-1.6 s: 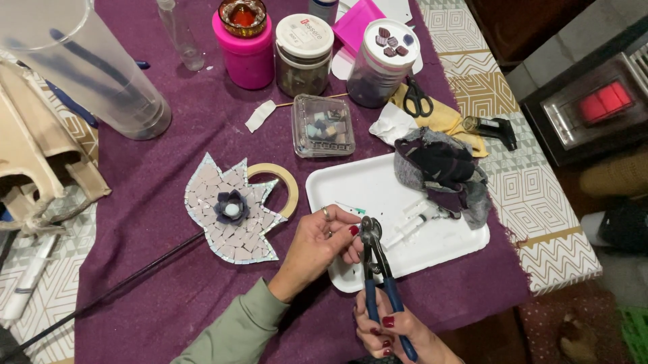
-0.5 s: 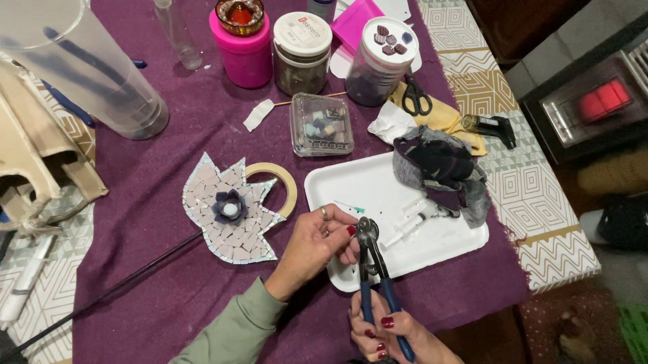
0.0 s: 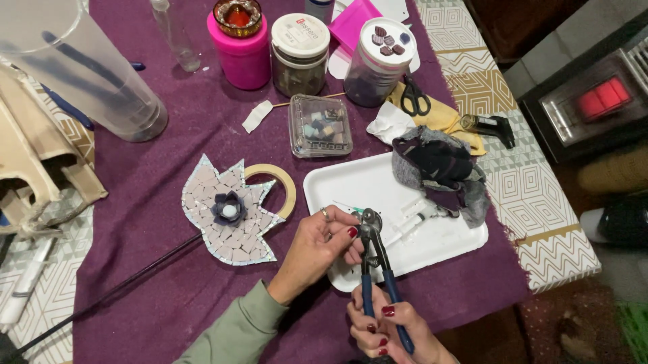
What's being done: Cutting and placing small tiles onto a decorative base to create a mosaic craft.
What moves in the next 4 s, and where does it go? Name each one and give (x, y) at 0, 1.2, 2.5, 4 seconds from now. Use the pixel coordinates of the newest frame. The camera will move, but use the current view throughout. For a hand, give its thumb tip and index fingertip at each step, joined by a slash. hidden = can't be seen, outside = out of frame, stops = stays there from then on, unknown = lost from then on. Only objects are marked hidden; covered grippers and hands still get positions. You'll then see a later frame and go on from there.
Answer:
blue-handled tile nippers: (377, 269) (373, 279) (372, 278) (394, 275)
small dark tile: (359, 227) (357, 228) (356, 228) (350, 218)
right hand: (391, 310)/(359, 306) (384, 325)/(354, 314) (384, 322)/(355, 314) (412, 321)/(371, 306)

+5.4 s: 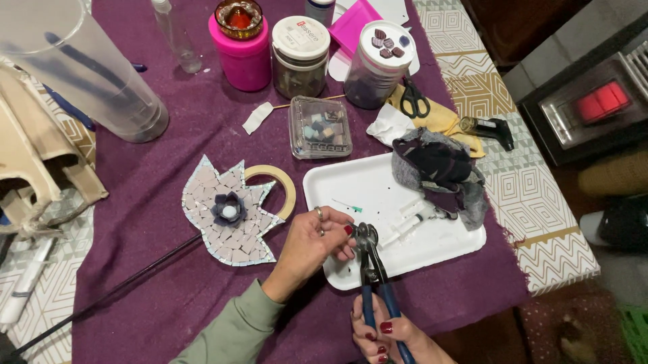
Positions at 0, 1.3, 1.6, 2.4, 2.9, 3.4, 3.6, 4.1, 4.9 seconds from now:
right hand: (387, 327)/(358, 315) (392, 316)/(366, 315) (397, 321)/(362, 318) (395, 323)/(365, 315) (396, 317)/(369, 315) (396, 322)/(367, 319) (396, 325)/(364, 319) (393, 320)/(368, 316) (400, 320)/(367, 315)

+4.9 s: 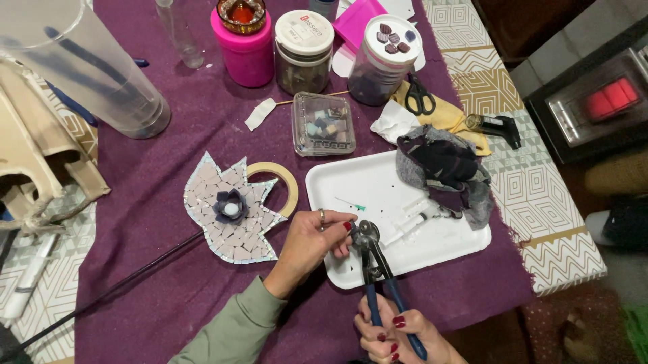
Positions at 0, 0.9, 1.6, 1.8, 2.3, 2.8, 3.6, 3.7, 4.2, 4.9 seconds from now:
right hand: (402, 321)/(368, 315) (399, 323)/(365, 318) (394, 324)/(368, 318) (390, 321)/(372, 318) (386, 314)/(372, 313) (398, 318)/(362, 313) (400, 326)/(361, 316) (398, 322)/(361, 314) (398, 321)/(365, 316) (399, 316)/(371, 315)

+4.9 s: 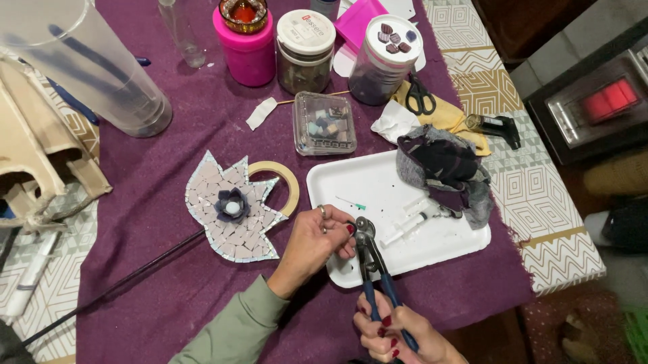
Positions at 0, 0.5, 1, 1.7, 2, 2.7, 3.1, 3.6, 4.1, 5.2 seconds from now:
right hand: (399, 316)/(371, 314) (395, 321)/(360, 311) (391, 325)/(359, 313) (386, 326)/(359, 312) (386, 325)/(369, 313) (394, 322)/(362, 314) (389, 323)/(360, 313) stops

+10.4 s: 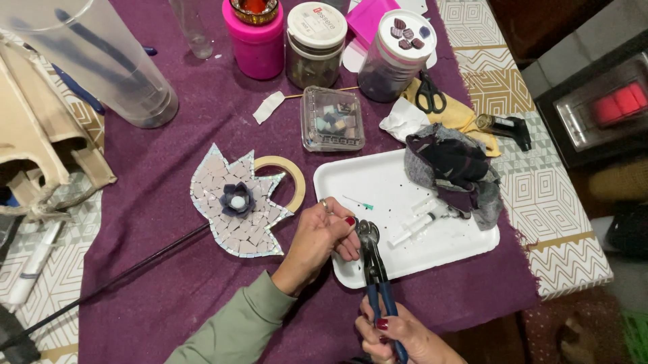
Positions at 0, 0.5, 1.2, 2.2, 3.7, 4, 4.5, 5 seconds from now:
blue-handled tile nippers: (377, 280) (380, 278) (376, 279) (375, 279) (375, 278) (373, 276) (384, 275) (467, 229)
small dark tile: (355, 220) (358, 221) (356, 222) (358, 223) (358, 222) (357, 221) (362, 223) (368, 229)
left hand: (349, 223)/(350, 221) (353, 224)/(352, 219) (349, 224)/(351, 221) (350, 229)/(353, 223) (350, 226)/(352, 221) (349, 225)/(350, 218) (354, 224)/(357, 224) (360, 230)/(367, 222)
right hand: (394, 323)/(371, 319) (404, 324)/(365, 315) (391, 325)/(369, 318) (389, 326)/(361, 316) (387, 328)/(361, 316) (380, 326)/(361, 317) (396, 315)/(369, 310) (409, 277)/(418, 260)

